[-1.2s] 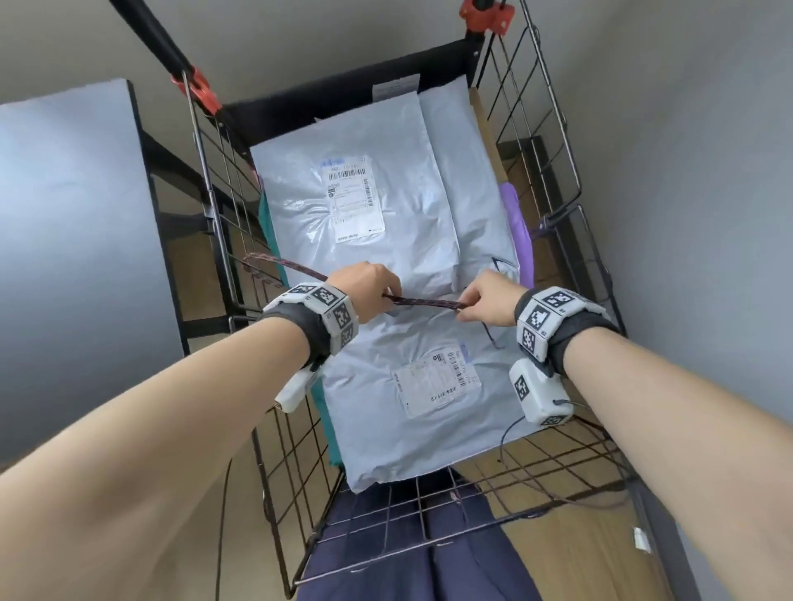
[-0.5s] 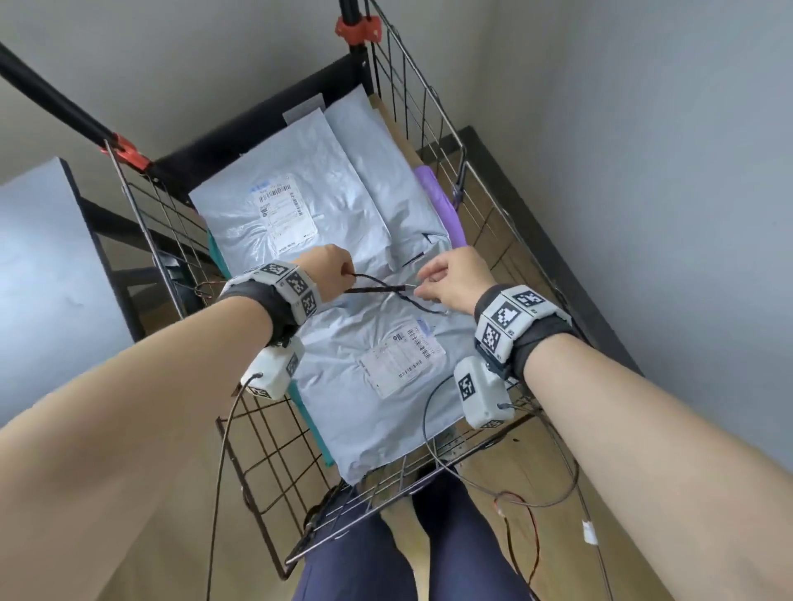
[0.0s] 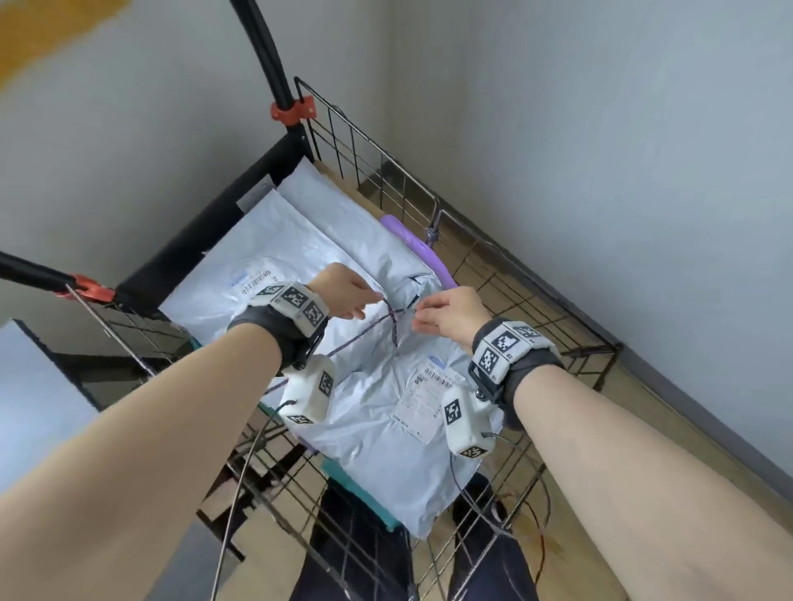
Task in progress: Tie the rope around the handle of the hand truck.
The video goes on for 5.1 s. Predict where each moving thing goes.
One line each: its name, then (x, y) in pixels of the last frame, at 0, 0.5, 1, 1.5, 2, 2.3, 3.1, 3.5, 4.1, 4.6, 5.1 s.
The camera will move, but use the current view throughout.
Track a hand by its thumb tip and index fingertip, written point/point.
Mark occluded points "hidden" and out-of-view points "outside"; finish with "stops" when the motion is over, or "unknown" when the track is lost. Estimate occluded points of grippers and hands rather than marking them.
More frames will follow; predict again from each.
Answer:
red and black bungee cord with metal hooks: (353, 338) (352, 335) (373, 339) (383, 335) (378, 336) (371, 337) (341, 298) (321, 300) (324, 284) (334, 264) (337, 271)
left hand: (379, 296)/(370, 305) (401, 309)/(397, 311) (409, 305)/(408, 309) (410, 304)/(408, 303) (395, 298)/(392, 311) (394, 292)/(394, 304) (386, 264)/(383, 266) (366, 249)/(362, 252) (361, 251)/(359, 253) (368, 221)/(368, 225) (371, 231)/(368, 237)
right hand: (419, 319)/(414, 314) (415, 301)/(417, 303) (435, 306)/(435, 305) (469, 296)/(473, 290) (482, 285)/(487, 281) (476, 284)/(482, 282) (414, 272)/(412, 281) (352, 262)/(352, 263) (371, 232)/(370, 227) (380, 209)/(379, 206) (381, 216)/(379, 216)

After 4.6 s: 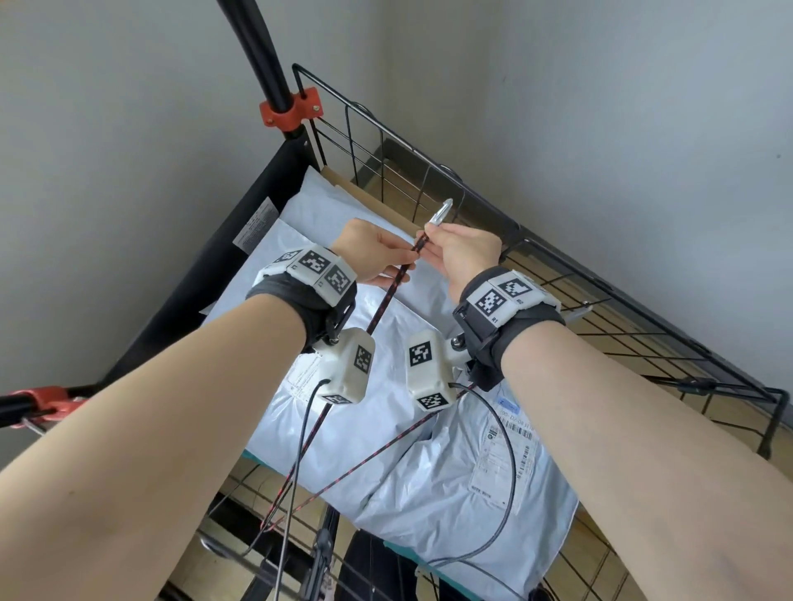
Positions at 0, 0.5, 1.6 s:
red and black bungee cord with metal hooks: (378, 315) (380, 319) (403, 479)
left hand: (417, 255)/(414, 257) (419, 265)/(414, 270) (373, 436)/(373, 418)
right hand: (427, 234)/(424, 229) (426, 240)/(421, 238) (471, 391)/(460, 394)

